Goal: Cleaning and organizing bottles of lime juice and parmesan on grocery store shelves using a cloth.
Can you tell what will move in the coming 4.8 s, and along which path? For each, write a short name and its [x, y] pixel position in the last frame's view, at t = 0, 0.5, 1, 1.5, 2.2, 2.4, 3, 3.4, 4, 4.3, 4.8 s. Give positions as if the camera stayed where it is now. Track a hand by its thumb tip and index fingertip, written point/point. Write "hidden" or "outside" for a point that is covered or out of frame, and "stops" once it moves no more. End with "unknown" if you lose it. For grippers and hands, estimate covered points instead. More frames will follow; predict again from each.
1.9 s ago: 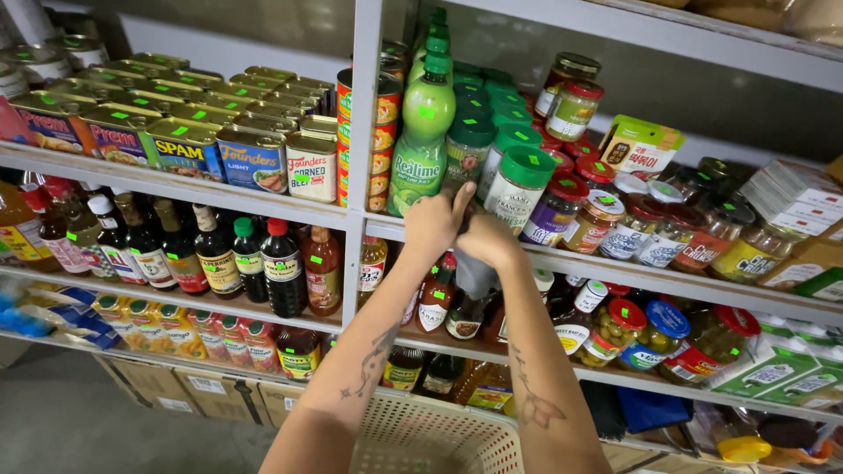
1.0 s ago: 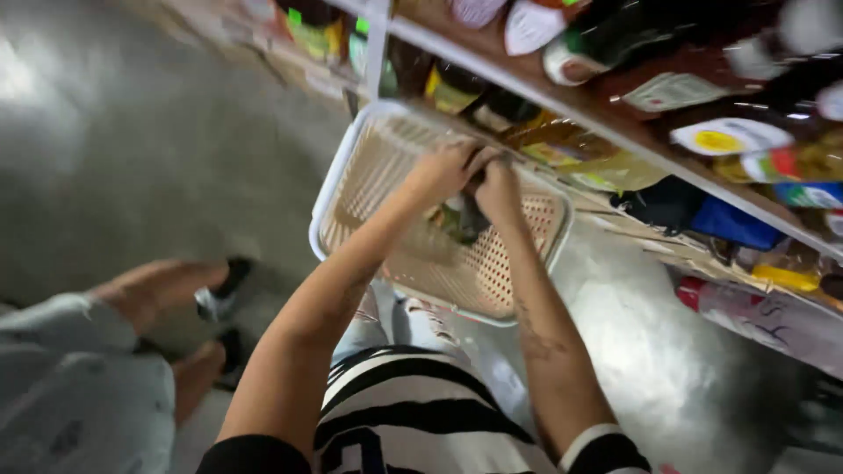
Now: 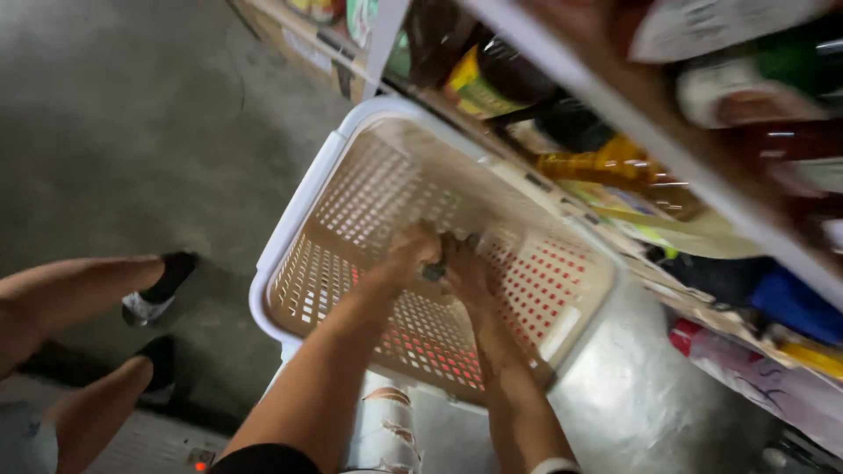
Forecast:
grey cloth: [445, 257] [594, 246] outside outside outside [771, 329] outside [666, 266] [731, 256] [685, 315] [805, 323]
green-labelled parmesan jar with dark green lid: [437, 253] [488, 237] [839, 413] hidden outside outside outside outside outside outside outside
left hand: [455, 251]/[442, 238] [453, 221]/[488, 208] [666, 306]/[672, 158] [720, 393]/outside outside outside outside outside/[786, 57] [785, 171]/[743, 127] [827, 175]/[801, 119] [806, 162]/[711, 114]
right hand: [441, 257]/[446, 240] [617, 304]/[663, 272] [822, 318]/outside outside outside [822, 343]/outside outside outside/[804, 173] [768, 279]/[746, 205] outside/[783, 148] [616, 378]/[803, 281]

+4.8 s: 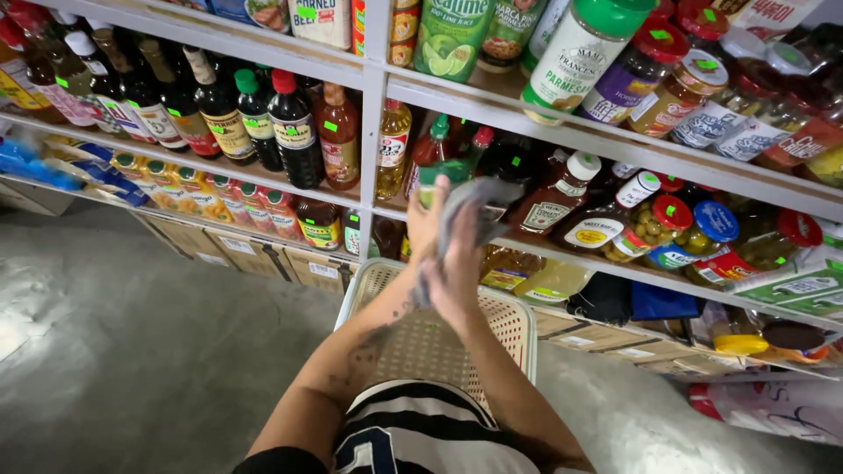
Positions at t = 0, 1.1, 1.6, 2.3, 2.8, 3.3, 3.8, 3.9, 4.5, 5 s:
grey cloth: [464, 217] [448, 221] [488, 218] [451, 223] [497, 239] [473, 244] [467, 213] [485, 205] [467, 235] [471, 220]
green-labelled parmesan jar with dark green lid: [445, 195] [441, 187] [459, 194] [451, 219] [466, 217] [448, 175] [454, 205] [462, 219] [454, 226] [463, 198]
left hand: [444, 186]/[445, 190] [424, 179]/[440, 185] [457, 185]/[430, 165] [427, 182]/[461, 186] [442, 197]/[455, 177] [390, 174]/[440, 157] [431, 196]/[463, 192] [429, 181]/[466, 186] [472, 242]/[459, 209] [439, 187]/[459, 197]
right hand: [427, 253]/[464, 211] [466, 230]/[477, 198] [498, 213]/[481, 200] [466, 209]/[492, 172] [502, 216]/[491, 200] [501, 222]/[473, 200] [475, 202]/[500, 170] [491, 201]/[493, 177] [474, 206]/[479, 182] [457, 226]/[505, 190]

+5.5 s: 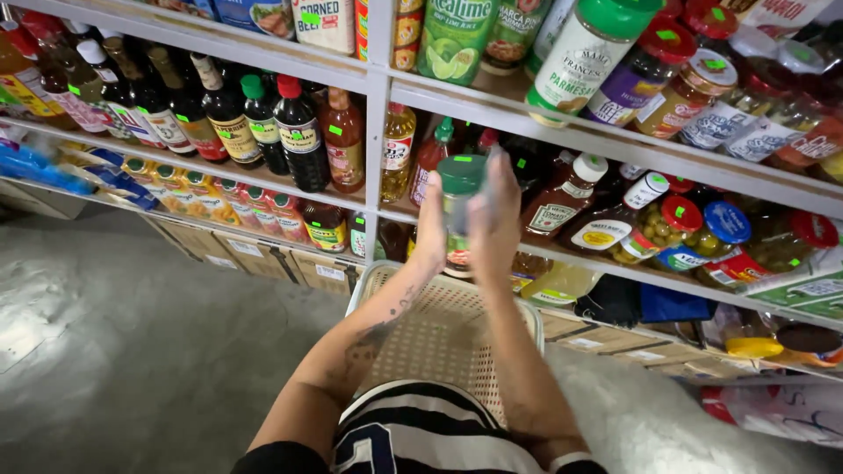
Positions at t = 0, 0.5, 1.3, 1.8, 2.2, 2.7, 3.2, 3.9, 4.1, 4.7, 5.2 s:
grey cloth: [477, 208] [509, 221] [477, 195] [493, 229] [494, 233] [506, 251] [476, 217] [497, 238] [480, 189] [505, 273] [521, 76]
green-labelled parmesan jar with dark green lid: [460, 211] [455, 207] [445, 191] [462, 195] [465, 211] [471, 204] [466, 179] [465, 180] [457, 186] [514, 169] outside
left hand: [426, 176]/[467, 173] [391, 189]/[444, 172] [415, 182]/[466, 178] [448, 191]/[438, 169] [434, 179]/[453, 199] [439, 161]/[458, 160] [453, 189]/[459, 173] [442, 164]/[458, 155] [436, 169]/[457, 171] [480, 169]/[496, 110] [524, 60]/outside
right hand: [471, 202]/[492, 165] [496, 217]/[478, 199] [439, 216]/[470, 177] [495, 211]/[493, 194] [501, 188]/[483, 176] [497, 207]/[476, 195] [500, 188]/[511, 154] [504, 183]/[486, 174] [461, 203]/[478, 165] [469, 229]/[498, 179] [527, 75]/[592, 27]

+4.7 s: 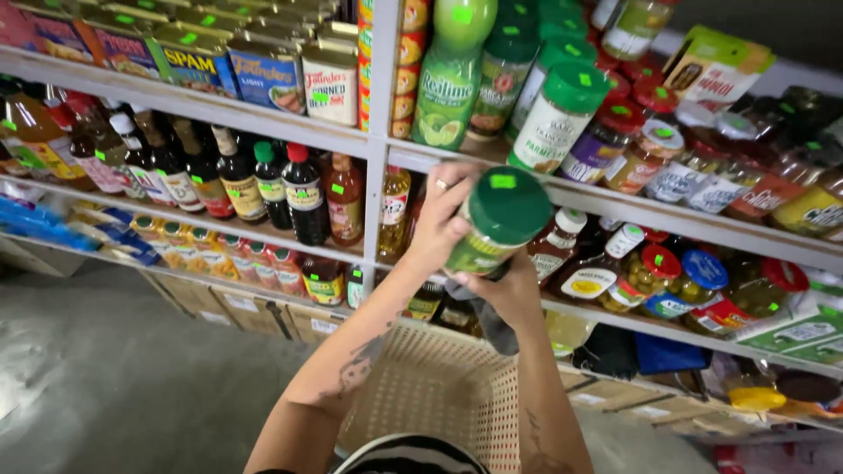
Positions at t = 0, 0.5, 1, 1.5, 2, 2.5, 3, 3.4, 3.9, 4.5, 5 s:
grey cloth: [493, 320] [501, 144] [506, 154] [537, 201] [537, 212] [537, 210] [529, 174] [492, 54] [468, 93] [460, 340] [457, 436]
green-labelled parmesan jar with dark green lid: [495, 224] [520, 77] [515, 90] [508, 98] stops
green ReaLime juice bottle: [450, 68] [450, 68] [450, 68] [450, 68] [450, 68] [450, 68] [450, 68] [452, 40] [446, 43] [473, 226] [437, 379]
left hand: [466, 224]/[479, 174] [502, 133]/[482, 72] [496, 136]/[478, 90] [515, 138]/[474, 111] [508, 139]/[474, 118] [506, 139]/[473, 126] [465, 113]/[440, 71] [460, 120]/[421, 63] [464, 127]/[419, 66] [477, 287]/[459, 233] [445, 436]/[440, 389]
right hand: [458, 278]/[484, 232] [507, 144]/[558, 107] [501, 148]/[526, 139] [547, 143]/[566, 138] [548, 152]/[582, 154] [548, 151]/[572, 159] [550, 94]/[562, 91] outside outside unknown

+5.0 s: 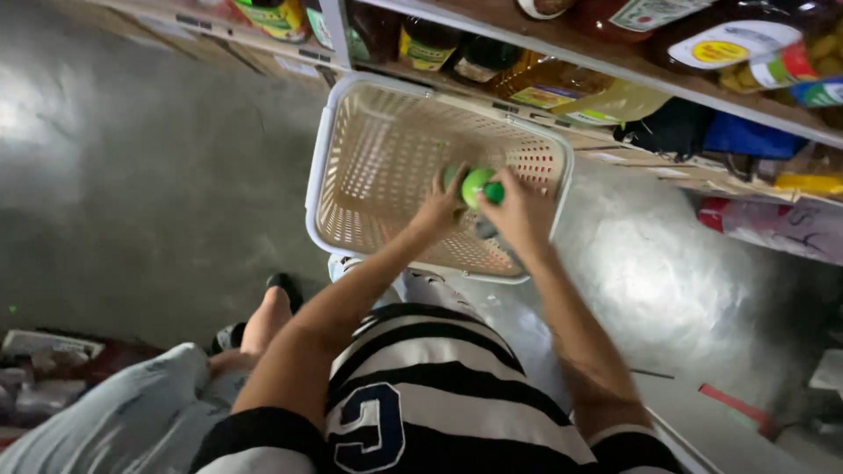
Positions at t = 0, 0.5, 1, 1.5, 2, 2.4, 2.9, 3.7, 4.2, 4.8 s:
grey cloth: [485, 226] [480, 249] [478, 231] [467, 182] [446, 121] [431, 88] hidden hidden hidden hidden
green ReaLime juice bottle: [474, 187] [459, 194] [456, 201] stops
left hand: [465, 211]/[462, 162] [470, 241]/[470, 217] [473, 211]/[473, 199] [447, 182]/[457, 159] [424, 156]/[439, 127] [421, 116]/[427, 67] unknown
right hand: [481, 194]/[498, 182] [467, 213]/[480, 207] [491, 204]/[495, 201] [502, 174]/[499, 164] [493, 96]/[496, 80] [438, 120]/[441, 71] unknown

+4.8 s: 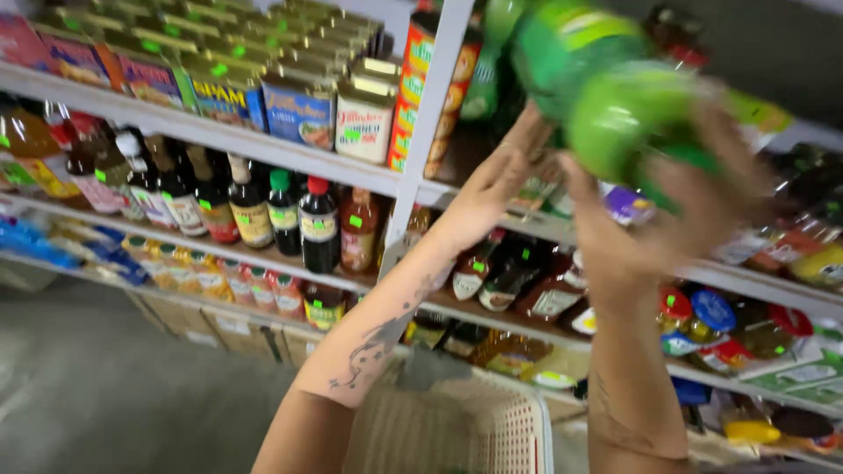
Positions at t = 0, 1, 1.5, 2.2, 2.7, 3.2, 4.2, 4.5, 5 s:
green ReaLime juice bottle: [606, 92] [425, 440] outside hidden hidden hidden hidden hidden outside
green ReaLime juice bottle: [487, 59] [487, 59] [487, 59] [487, 59] [435, 24] [426, 25] [510, 338] [403, 394] [424, 458]
left hand: [522, 162]/[532, 110] [413, 441]/[429, 451] outside [449, 94]/[456, 64] [434, 74]/[423, 67] [457, 79]/[459, 69] [449, 369]/[414, 270] [403, 384]/[394, 369] [430, 447]/[445, 460]
right hand: [594, 171]/[659, 147] [436, 456]/[445, 437] outside [498, 85]/[499, 81] [466, 24]/outside [455, 47]/outside [481, 336]/[512, 325] [420, 450]/[442, 428] [437, 470]/[438, 452]

